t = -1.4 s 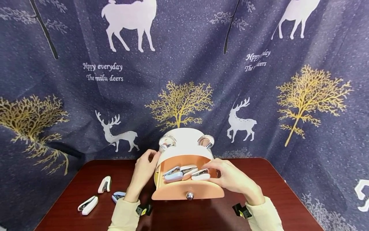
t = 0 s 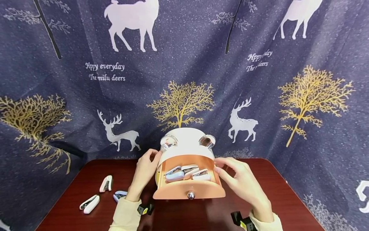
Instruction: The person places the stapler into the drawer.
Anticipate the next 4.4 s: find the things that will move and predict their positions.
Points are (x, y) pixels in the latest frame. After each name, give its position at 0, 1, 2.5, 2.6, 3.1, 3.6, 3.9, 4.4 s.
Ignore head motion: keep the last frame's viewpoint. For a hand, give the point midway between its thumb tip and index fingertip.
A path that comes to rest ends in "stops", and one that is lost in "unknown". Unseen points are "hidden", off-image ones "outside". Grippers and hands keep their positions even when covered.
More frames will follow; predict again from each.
peach drawer with silver knob: (189, 184) (189, 184) (187, 176) (187, 174) (186, 170) (186, 167) stops
right hand: (214, 167) (200, 191) (190, 187) (189, 185) (187, 179) (187, 173) stops

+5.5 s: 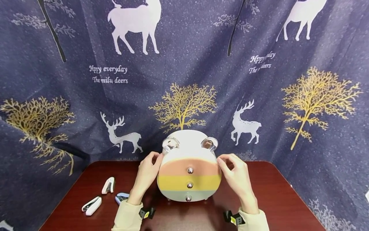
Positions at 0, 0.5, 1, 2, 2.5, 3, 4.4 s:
left hand: (161, 156) (161, 156) (159, 159) (175, 181) (188, 188) (191, 187) (192, 190)
right hand: (217, 160) (214, 153) stops

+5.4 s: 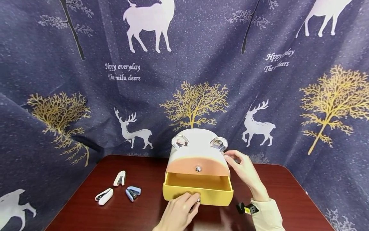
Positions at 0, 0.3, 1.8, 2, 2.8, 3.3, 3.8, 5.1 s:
yellow drawer with silver knob: (198, 191) (198, 193) (199, 200) stops
left hand: (198, 201) (199, 205) (201, 220) (202, 221) (192, 223) (150, 208) (118, 191) (106, 198)

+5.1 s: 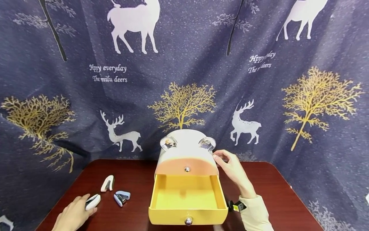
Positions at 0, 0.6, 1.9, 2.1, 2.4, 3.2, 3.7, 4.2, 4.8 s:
white mini stapler: (92, 202) (92, 203) (119, 183) (132, 182) (148, 179) (189, 186) (199, 188) (201, 192) (207, 195)
left hand: (92, 205) (89, 210) (116, 187) (130, 186) (147, 183) (185, 191) (195, 193) (197, 196) (206, 199)

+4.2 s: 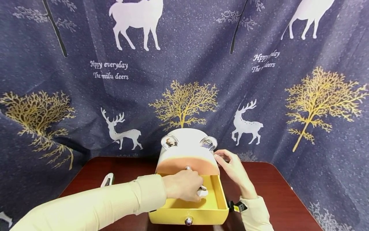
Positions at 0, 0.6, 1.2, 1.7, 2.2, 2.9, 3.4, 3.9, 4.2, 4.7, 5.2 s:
white mini stapler: (202, 192) (208, 195) (208, 197) (208, 197) (209, 198) (206, 195) stops
left hand: (198, 196) (206, 199) (209, 200) (211, 198) (207, 199) (197, 186) (166, 186) (134, 189) (124, 193) (122, 198) (119, 199)

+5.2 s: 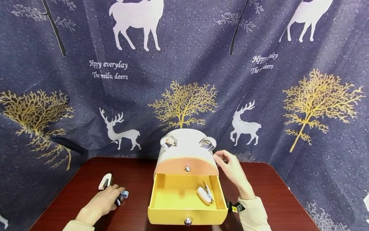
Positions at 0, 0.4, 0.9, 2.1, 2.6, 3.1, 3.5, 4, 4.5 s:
blue mini stapler: (122, 197) (122, 197) (123, 197) (130, 183) (148, 179) (164, 180) (178, 183) (186, 192) (187, 202)
left hand: (118, 200) (119, 201) (120, 200) (131, 186) (148, 180) (166, 182) (179, 184) (184, 195) (185, 200)

